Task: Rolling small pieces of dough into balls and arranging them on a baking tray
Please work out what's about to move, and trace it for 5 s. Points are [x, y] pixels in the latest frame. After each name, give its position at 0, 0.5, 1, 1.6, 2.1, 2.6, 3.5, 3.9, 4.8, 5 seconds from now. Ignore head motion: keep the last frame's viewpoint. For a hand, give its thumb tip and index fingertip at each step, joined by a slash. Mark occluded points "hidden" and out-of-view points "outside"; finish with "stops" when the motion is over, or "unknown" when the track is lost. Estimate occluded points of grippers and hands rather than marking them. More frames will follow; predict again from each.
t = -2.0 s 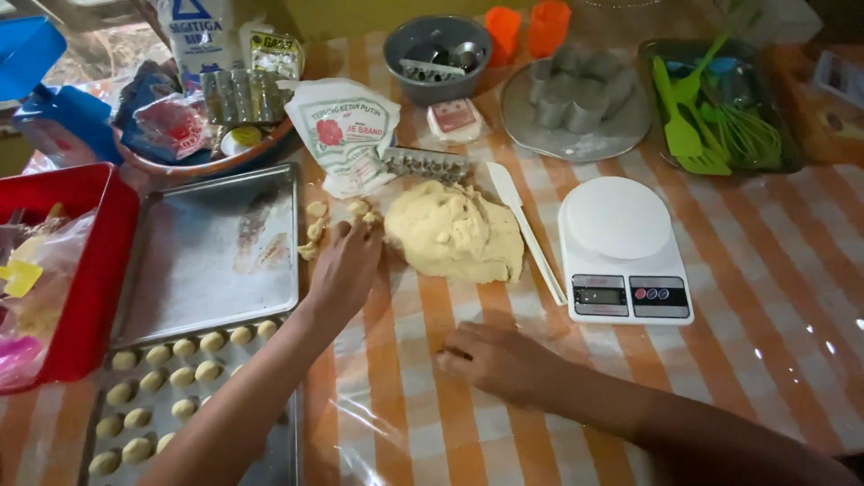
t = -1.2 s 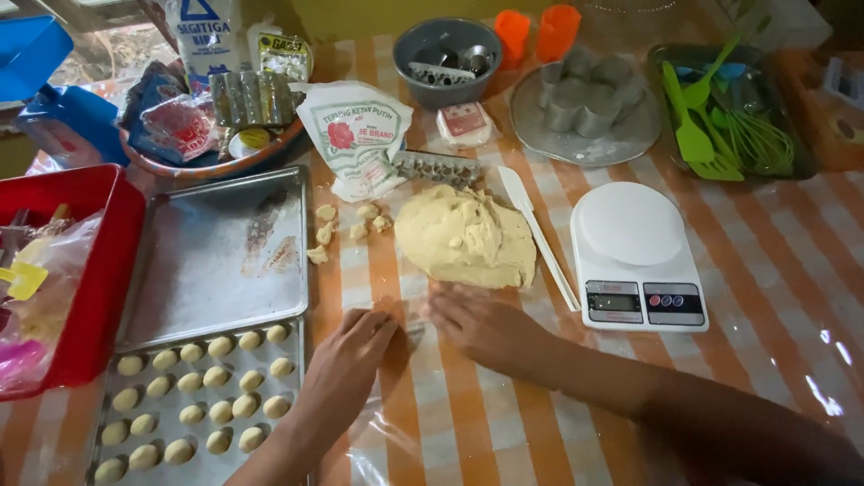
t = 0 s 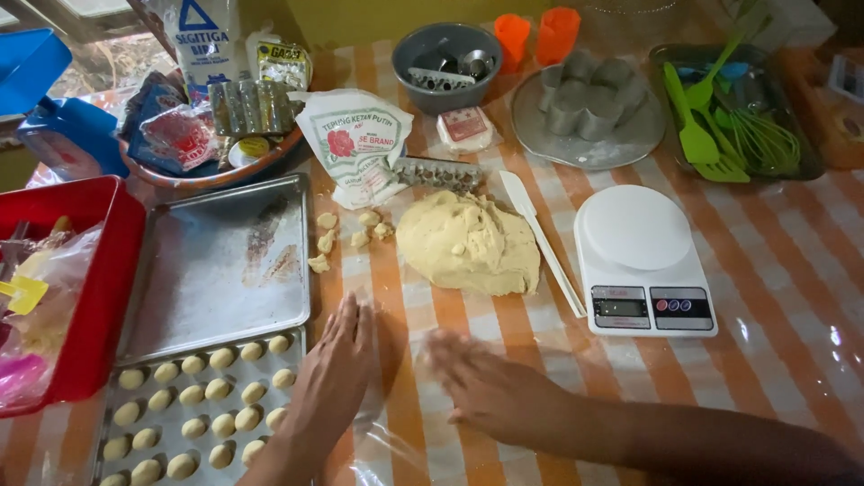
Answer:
right hand: [446, 423]/[422, 361] [433, 401]/[413, 343] [459, 380]/[453, 314] [448, 368]/[432, 306] [456, 402]/[468, 315] [440, 420]/[414, 359] [446, 384]/[443, 307] [442, 383]/[444, 310] [460, 419]/[465, 337] [428, 427]/[403, 337]

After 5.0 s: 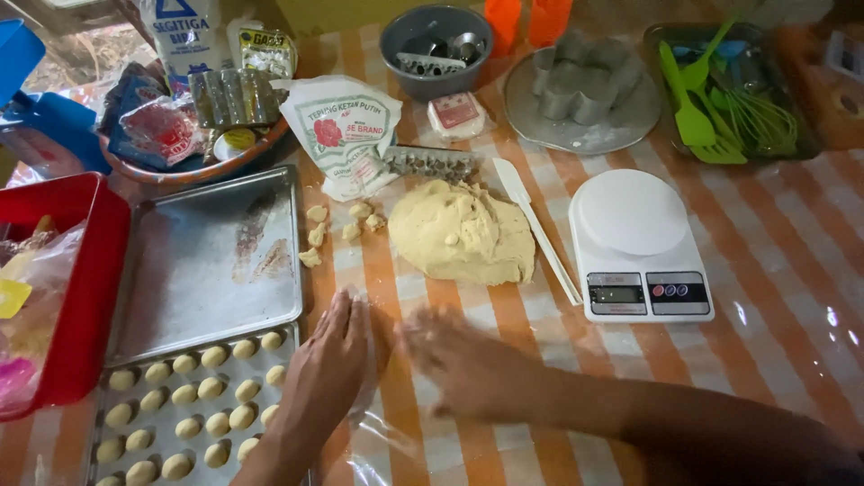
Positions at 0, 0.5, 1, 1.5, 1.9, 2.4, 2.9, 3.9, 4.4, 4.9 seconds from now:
right hand: [425, 420]/[397, 331] [454, 371]/[442, 312] [502, 388]/[453, 350] [481, 395]/[425, 374] [440, 444]/[416, 353] [440, 430]/[407, 340] [451, 385]/[459, 301] [442, 433]/[409, 354] [444, 389]/[423, 325] [452, 386]/[449, 305]

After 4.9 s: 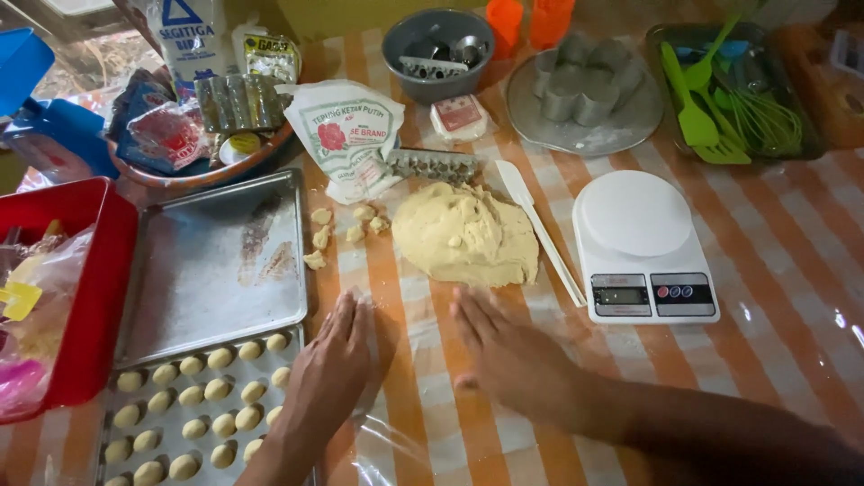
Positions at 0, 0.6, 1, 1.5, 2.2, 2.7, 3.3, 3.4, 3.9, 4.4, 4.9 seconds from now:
right hand: [455, 386]/[452, 305] [442, 416]/[414, 350] [444, 349]/[433, 319] [477, 346]/[422, 338] [456, 370]/[437, 375] [455, 359]/[444, 307] [451, 421]/[433, 359] [447, 392]/[422, 345] [458, 384]/[448, 312] [457, 473]/[435, 366] [436, 472]/[402, 380]

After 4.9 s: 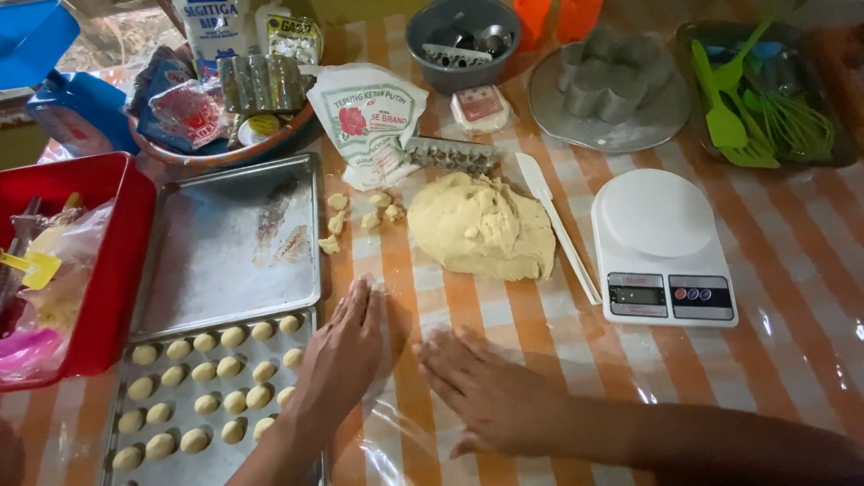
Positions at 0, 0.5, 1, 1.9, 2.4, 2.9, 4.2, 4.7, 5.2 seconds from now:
right hand: [445, 460]/[416, 368] [448, 456]/[404, 371] [427, 410]/[402, 331] [448, 457]/[413, 382] [443, 453]/[419, 361] [437, 434]/[420, 342] [449, 476]/[425, 388] [437, 447]/[406, 373] [436, 448]/[409, 388]

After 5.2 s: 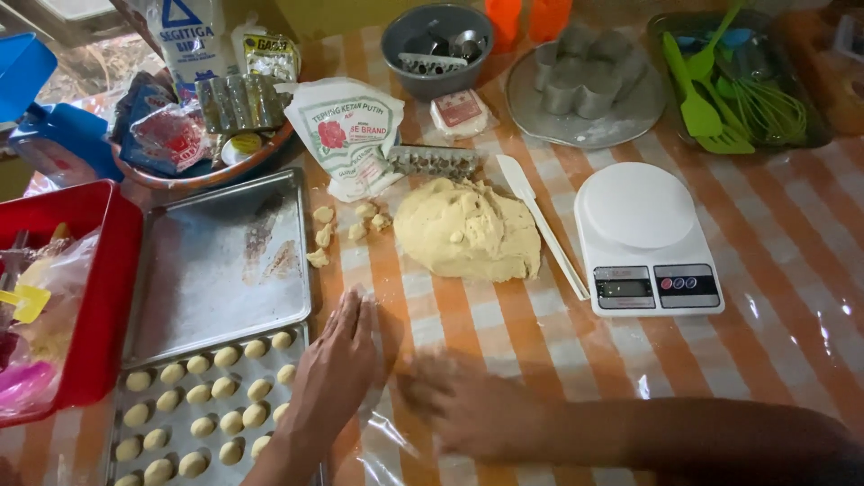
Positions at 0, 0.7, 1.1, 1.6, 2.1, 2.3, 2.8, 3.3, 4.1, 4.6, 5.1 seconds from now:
right hand: [430, 455]/[400, 397] [439, 402]/[438, 314] [427, 403]/[414, 316] [431, 386]/[429, 299] [448, 408]/[440, 317] [433, 458]/[404, 368] [428, 403]/[415, 321] [424, 392]/[431, 302] [427, 452]/[396, 366] [436, 415]/[400, 334] [433, 420]/[401, 336]

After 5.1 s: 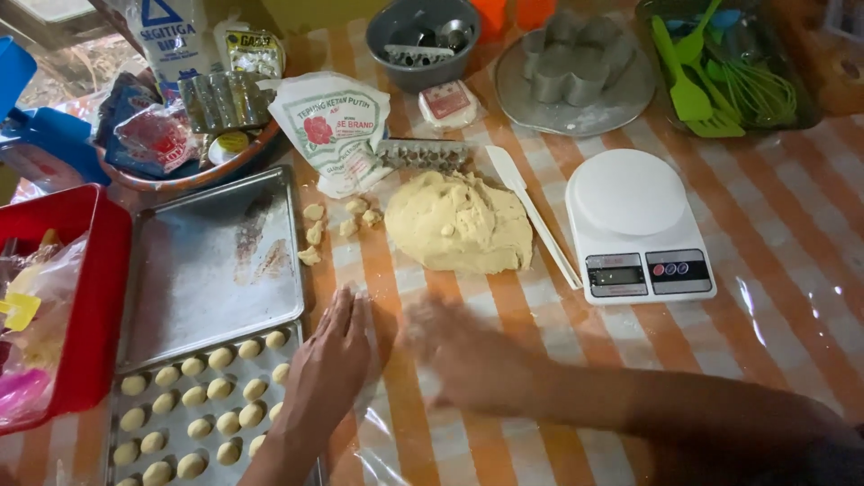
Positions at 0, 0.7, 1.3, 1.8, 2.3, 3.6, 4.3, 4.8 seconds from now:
small piece of yellow dough: hidden hidden hidden hidden hidden [456, 325] [464, 358] [470, 378]
right hand: [429, 414]/[395, 332] [457, 426]/[437, 335] outside/[406, 397] [431, 481]/[400, 388] outside/[398, 400] [439, 405]/[433, 313] [451, 479]/[411, 395] [465, 451]/[418, 404]

